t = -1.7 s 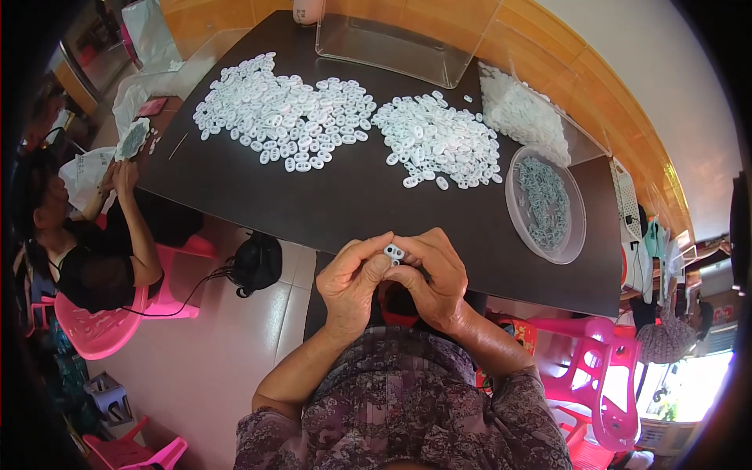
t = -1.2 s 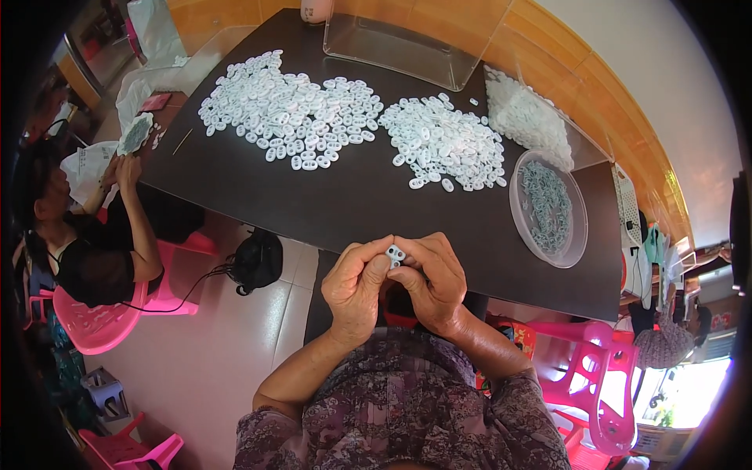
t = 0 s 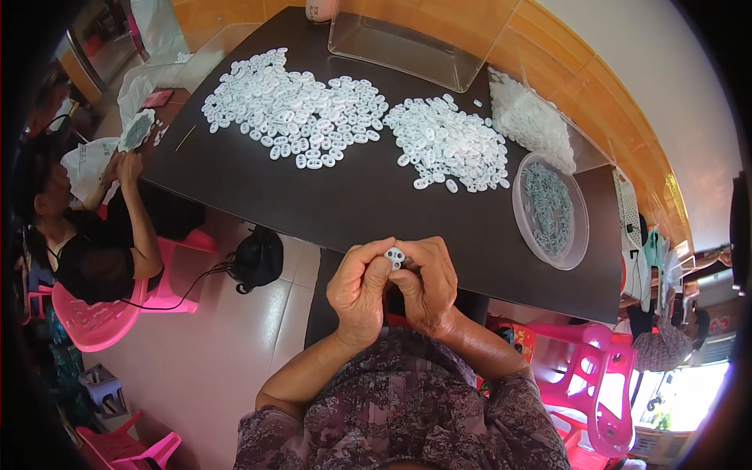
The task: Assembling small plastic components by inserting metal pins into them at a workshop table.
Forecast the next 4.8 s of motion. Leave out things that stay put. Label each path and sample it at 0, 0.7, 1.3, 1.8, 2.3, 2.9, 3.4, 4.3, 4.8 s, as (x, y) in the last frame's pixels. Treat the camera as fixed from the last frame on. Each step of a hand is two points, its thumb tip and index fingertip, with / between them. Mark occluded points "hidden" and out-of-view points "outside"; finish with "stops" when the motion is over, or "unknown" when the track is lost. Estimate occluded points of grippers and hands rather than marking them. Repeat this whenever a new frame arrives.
white oval two-hole plastic fastener: (395, 256) (401, 262) (412, 260) (508, 206) (563, 139) hidden hidden hidden hidden
small white plastic insert: hidden hidden hidden hidden hidden (430, 179) (443, 224) (433, 250) (438, 248)
left hand: (386, 259)/(389, 241) (391, 266)/(396, 250) (401, 259)/(405, 247) (413, 189)/(419, 182) (419, 180)/(425, 173) (423, 174)/(424, 174) (437, 223)/(439, 226) (435, 252)/(437, 241) (439, 245)/(437, 245)
right hand: (389, 268)/(401, 248) (393, 267)/(406, 251) (405, 260)/(417, 248) (510, 209)/(517, 204) (566, 141)/(568, 135) (565, 124)/(567, 117) (451, 228)/(451, 227) (532, 218)/(532, 218) (543, 215)/(545, 213)

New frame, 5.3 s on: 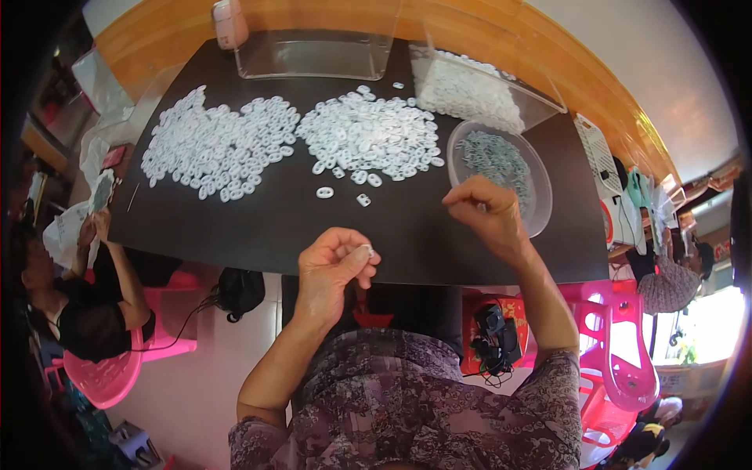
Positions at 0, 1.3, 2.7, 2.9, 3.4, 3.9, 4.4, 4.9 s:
white oval two-hole plastic shell: (324, 193) (324, 193) (324, 193) (323, 192) (331, 217) (329, 229) (325, 232) (320, 239)
small white plastic insert: (368, 249) (345, 251) (328, 244) (322, 243) (314, 241) (329, 244) stops
small grey metal pin: (447, 206) (350, 248) (336, 241) (330, 240) (321, 237) (332, 238) (328, 240) hidden
left hand: (366, 247)/(367, 243) (348, 250)/(350, 250) (325, 244)/(333, 237) (318, 243)/(325, 234) (309, 241)/(315, 229) (326, 243)/(329, 236) (322, 244)/(326, 237) (326, 245)/(324, 230)
right hand: (455, 209)/(451, 201) (354, 250)/(354, 241) (354, 208)/(352, 205) (338, 193)/(330, 187) (338, 214)/(338, 206) (340, 226)/(336, 217) (336, 227)/(332, 222) (333, 237)/(328, 233)

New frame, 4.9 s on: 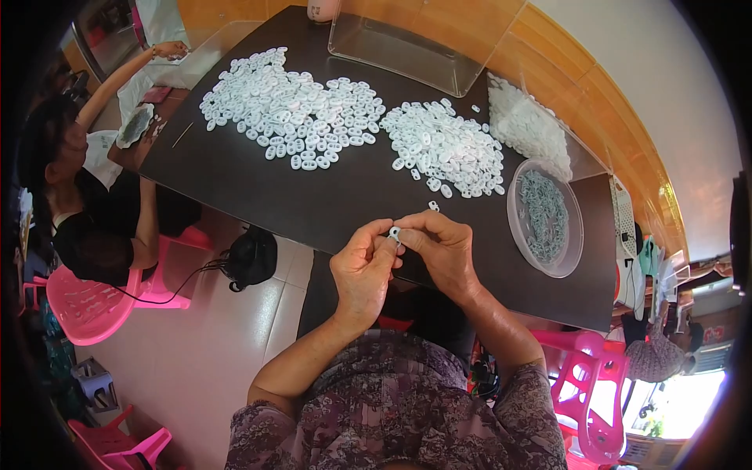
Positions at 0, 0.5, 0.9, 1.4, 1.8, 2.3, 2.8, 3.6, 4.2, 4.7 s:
white oval two-hole plastic shell: (395, 233) (399, 235) (405, 242) (406, 246) (403, 248) (399, 253) (402, 266) (400, 269) (494, 215) (580, 103)
small white plastic insert: (394, 240) (397, 243) (402, 250) (402, 256) (401, 257) (398, 263) (399, 272) hidden hidden hidden
left hand: (392, 240)/(392, 225) (391, 237)/(396, 223) (393, 245)/(397, 231) (395, 253)/(400, 232) (393, 252)/(395, 234) (390, 258)/(393, 242) (393, 269)/(395, 251) (390, 270)/(395, 261) (420, 216)/(430, 204) (425, 211)/(433, 211)
right hand: (402, 234)/(398, 229) (403, 254)/(402, 229) (405, 257)/(408, 232) (402, 264)/(408, 238) (400, 263)/(408, 238) (395, 269)/(405, 245) (390, 274)/(407, 257) (388, 271)/(407, 257) (494, 220)/(500, 214) (583, 103)/(586, 99)

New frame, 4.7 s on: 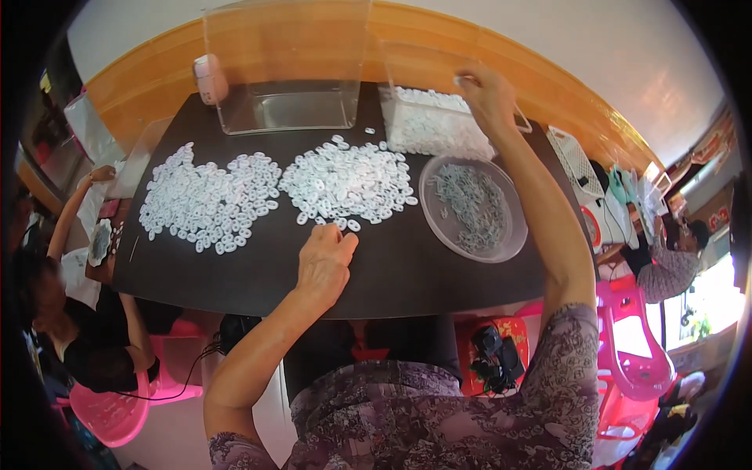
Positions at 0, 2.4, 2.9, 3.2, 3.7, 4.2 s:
small white plastic insert: hidden hidden hidden (366, 291) (429, 231) hidden
small grey metal pin: hidden hidden hidden (449, 215) (448, 224) (438, 231)
left hand: (345, 250)/(349, 248) (366, 305)/(359, 303) (364, 299)/(360, 293) (368, 294)/(366, 286) (433, 238)/(431, 225) (431, 235)/(431, 237)
right hand: (464, 77)/(467, 72) (446, 217)/(446, 216) (453, 218)/(450, 214) (456, 213)/(452, 210) (454, 218)/(451, 208) (445, 232)/(441, 219)

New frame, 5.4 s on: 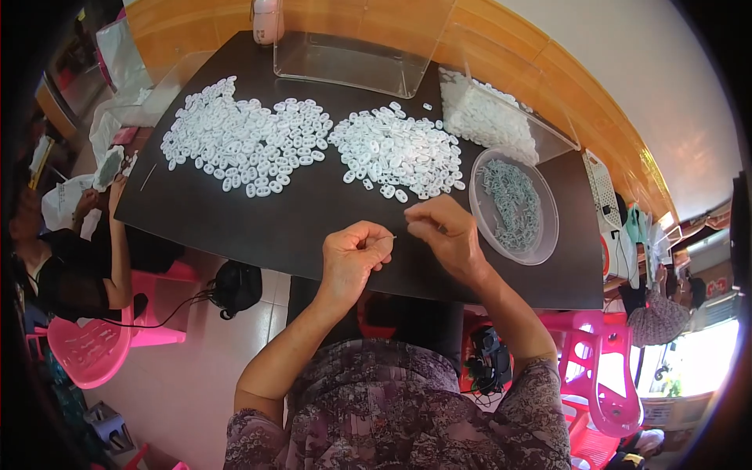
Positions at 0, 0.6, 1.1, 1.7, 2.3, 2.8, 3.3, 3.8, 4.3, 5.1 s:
white oval two-hole plastic shell: (401, 195) (401, 195) (401, 195) (401, 195) (401, 195) (401, 195) (404, 193) (401, 198) (389, 219) (371, 241)
small white plastic insert: (389, 239) (375, 245) (371, 250) (370, 253) (362, 249) (364, 248) (358, 243) (357, 242) (356, 241) (359, 250)
small grey metal pin: hidden (392, 242) (379, 250) (376, 252) (367, 251) (368, 250) (366, 241) (365, 241) (364, 240) (365, 248)
left hand: (392, 239)/(392, 239) (377, 245)/(378, 237) (373, 252)/(374, 241) (371, 253)/(370, 251) (364, 251)/(364, 247) (365, 250)/(365, 246) (358, 245)/(360, 236) unknown
right hand: (416, 226)/(414, 214) (400, 244)/(401, 240) (388, 252)/(388, 246) (382, 256)/(384, 253) (376, 251)/(373, 251) (375, 248)/(376, 248) (404, 204)/(410, 202) (411, 200)/(414, 197) (395, 219)/(398, 218) (377, 241)/(371, 235)

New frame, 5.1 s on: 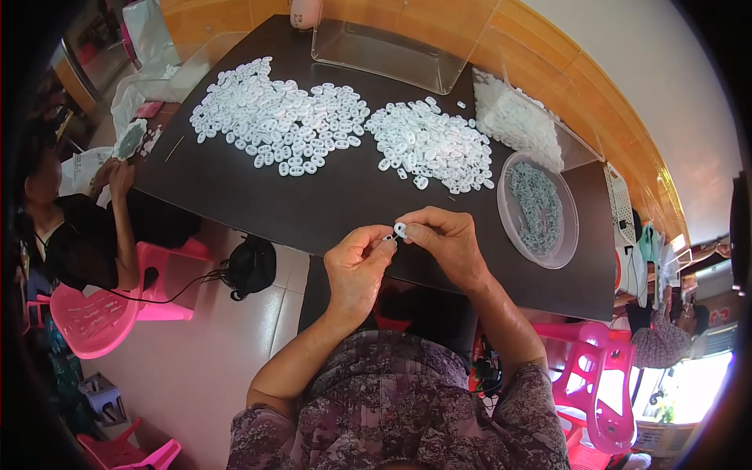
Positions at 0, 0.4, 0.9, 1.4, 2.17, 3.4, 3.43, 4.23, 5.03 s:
white oval two-hole plastic shell: (401, 229) (396, 231) (390, 233) (398, 239) (395, 247) (390, 256) (391, 256) (430, 229) hidden
small white plastic insert: (388, 237) (387, 236) (388, 242) (395, 249) (392, 254) (389, 262) (389, 262) hidden hidden
left hand: (391, 244)/(392, 233) (391, 243)/(390, 227) (386, 238)/(387, 223) (387, 242)/(390, 226) (384, 252)/(389, 234) (377, 261)/(383, 246) (378, 262)/(383, 247) (404, 245)/(406, 228) (400, 192)/(410, 187)
right hand: (407, 230)/(401, 224) (404, 230)/(400, 227) (396, 250)/(396, 232) (397, 257)/(401, 235) (395, 261)/(399, 238) (379, 265)/(392, 247) (380, 264)/(393, 246) (430, 232)/(435, 228) (545, 106)/(548, 98)

